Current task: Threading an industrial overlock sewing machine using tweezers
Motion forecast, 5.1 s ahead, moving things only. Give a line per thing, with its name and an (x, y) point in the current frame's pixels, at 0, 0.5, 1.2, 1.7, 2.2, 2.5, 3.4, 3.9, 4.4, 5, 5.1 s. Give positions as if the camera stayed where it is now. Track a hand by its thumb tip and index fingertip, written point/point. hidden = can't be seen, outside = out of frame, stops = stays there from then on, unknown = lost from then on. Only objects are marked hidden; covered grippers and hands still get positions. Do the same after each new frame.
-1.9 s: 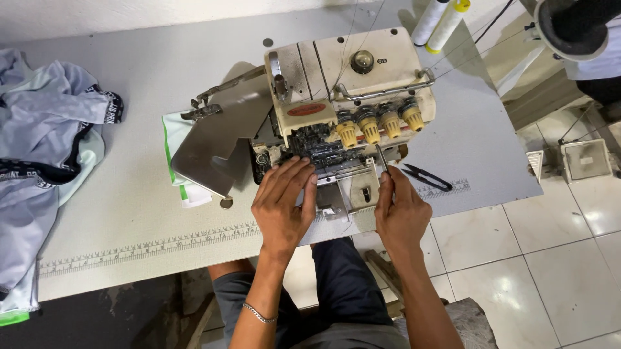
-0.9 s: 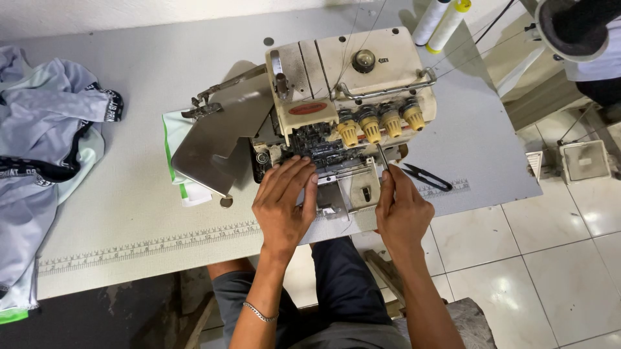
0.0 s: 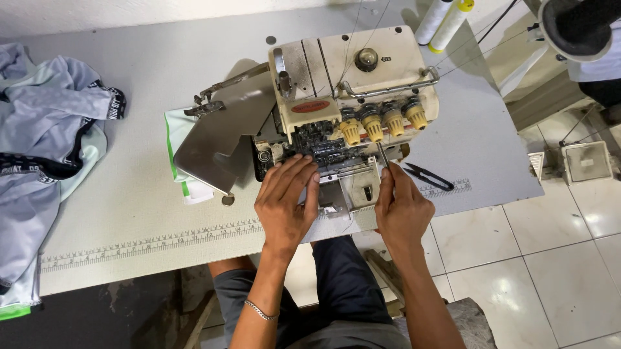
metal tweezers: (384, 158) (385, 159) (384, 159) (379, 162) (375, 171) (369, 172) stops
left hand: (317, 171)/(319, 167) (317, 172)/(319, 167) (316, 172)/(319, 167) (316, 172)/(319, 167) (328, 182)/(327, 175) (351, 200)/(342, 185) (360, 168)/(355, 159) stops
right hand: (386, 172)/(388, 166) (386, 171)/(388, 165) (386, 174)/(389, 167) (381, 177)/(384, 173) (376, 180)/(372, 183) stops

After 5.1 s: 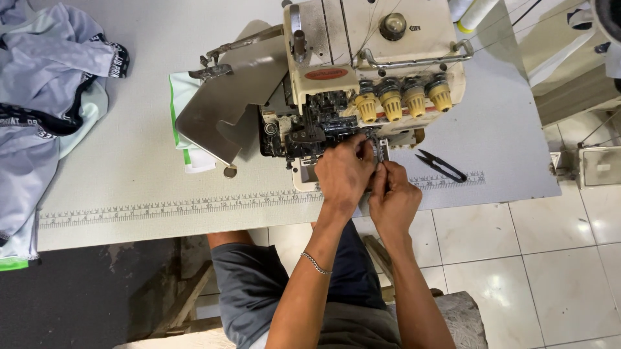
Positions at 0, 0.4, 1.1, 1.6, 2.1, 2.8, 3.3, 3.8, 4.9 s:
metal tweezers: (378, 157) (378, 156) (382, 158) (389, 167) (306, 180) (327, 176) (335, 172) (353, 165) (364, 161)
thin white thread: hidden hidden (369, 144) (352, 167) (291, 176) (309, 169) (314, 164) (324, 156) (334, 154)
left hand: (369, 147)/(366, 140) (368, 147)/(366, 139) (366, 148)/(365, 143) (332, 182)/(340, 179) (285, 176)/(285, 173) (304, 171)/(303, 168) (308, 171)/(308, 171) (317, 157)/(318, 155) (295, 150)/(313, 148)
right hand: (382, 166)/(380, 168) (383, 166)/(380, 168) (387, 170)/(381, 170) (377, 169)/(380, 161) (318, 186)/(317, 172) (348, 175)/(342, 175) (358, 178)/(349, 168) (366, 176)/(367, 165) (399, 172)/(382, 168)

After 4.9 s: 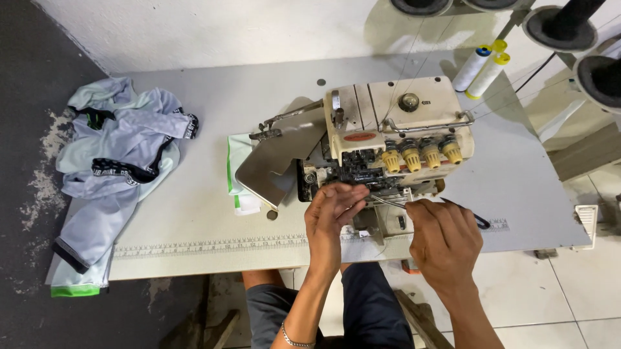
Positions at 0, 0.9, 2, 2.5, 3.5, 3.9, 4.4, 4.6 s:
metal tweezers: (392, 202) (438, 222) (391, 207) (398, 218) (364, 230) (378, 232) (384, 225) (388, 222)
thin white thread: (367, 196) (378, 234) (378, 234) (375, 216) (348, 228) (358, 229) (360, 223) (361, 219)
left hand: (336, 192)/(350, 191) (314, 236)/(310, 220) (332, 244)/(333, 237) (368, 216)/(369, 207) (348, 229)/(350, 227) (355, 226)/(356, 223) (351, 220)/(353, 216) (352, 216)/(353, 213)
right hand: (422, 210)/(408, 207) (421, 212)/(422, 208) (400, 210)/(399, 209) (412, 224)/(409, 220) (359, 231)/(355, 225) (369, 227)/(365, 228) (376, 221)/(373, 222) (379, 219)/(376, 220)

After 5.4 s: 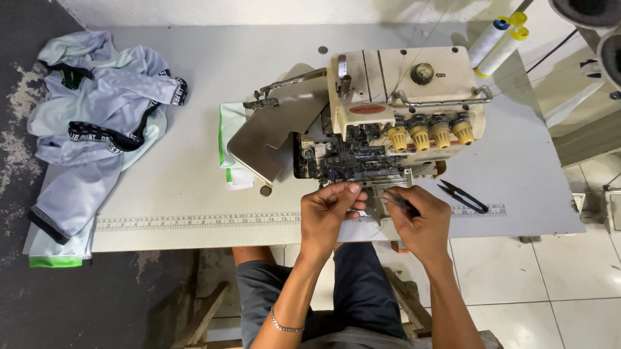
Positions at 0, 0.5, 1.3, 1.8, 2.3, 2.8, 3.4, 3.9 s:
metal tweezers: (396, 201) (386, 198) (462, 177) (399, 171) stops
thin white thread: (367, 190) (365, 188) (376, 211) (379, 203) stops
left hand: (358, 187)/(361, 186) (360, 185)/(364, 184) (333, 194)/(339, 194) (369, 210)/(364, 195) (374, 210)/(365, 196) (373, 209)/(365, 196) stops
right hand: (388, 194)/(388, 194) (398, 202)/(400, 197) (472, 193)/(464, 195) (409, 180)/(404, 183) (414, 178)/(404, 175) stops

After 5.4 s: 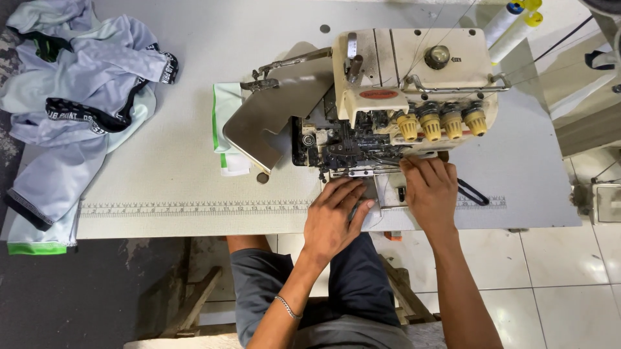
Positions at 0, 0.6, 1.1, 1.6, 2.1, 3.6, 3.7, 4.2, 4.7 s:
metal tweezers: (393, 161) (393, 162) (391, 161) (389, 160) (388, 161) (385, 164) (386, 164) (390, 172) (395, 180)
thin white thread: (381, 194) (381, 194) (382, 196) (381, 196) (381, 197) (381, 194) (382, 194) (380, 197) (368, 177)
left hand: (372, 200)/(365, 188) (375, 201)/(365, 188) (376, 202)/(366, 188) (376, 201)/(365, 187) (373, 201)/(366, 188) (374, 200)/(368, 188) (374, 201)/(368, 188) (366, 194)/(364, 187) (361, 180)/(356, 178)
right hand: (404, 166)/(401, 164) (403, 167)/(399, 166) (404, 168)/(395, 167) (403, 167)/(394, 166) (401, 166)/(396, 166) (396, 171)/(392, 167) (396, 171)/(391, 168) (407, 180)/(395, 176) (410, 183)/(401, 183)

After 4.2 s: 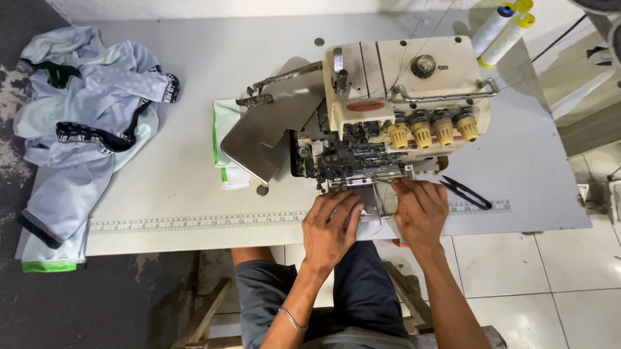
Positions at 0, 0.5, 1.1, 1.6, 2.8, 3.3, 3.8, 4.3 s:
metal tweezers: (385, 180) (390, 188) (384, 181) (377, 177) (362, 193) (343, 233) (411, 196) (407, 217)
thin white thread: (376, 206) (363, 186) (356, 184) (354, 184) (337, 182) (269, 199) (285, 204) (360, 183)
left hand: (361, 204)/(359, 196) (357, 189)/(352, 188) (350, 194)/(345, 195) (353, 194)/(348, 193) (326, 182)/(333, 180) (197, 199)/(200, 198) (233, 203)/(235, 202) (368, 194)/(364, 192)
right hand: (402, 188)/(391, 185) (405, 191)/(397, 191) (399, 182)/(393, 184) (390, 179)/(386, 180) (359, 191)/(355, 184) (353, 192)/(348, 176) (427, 204)/(419, 178) (379, 206)/(367, 196)

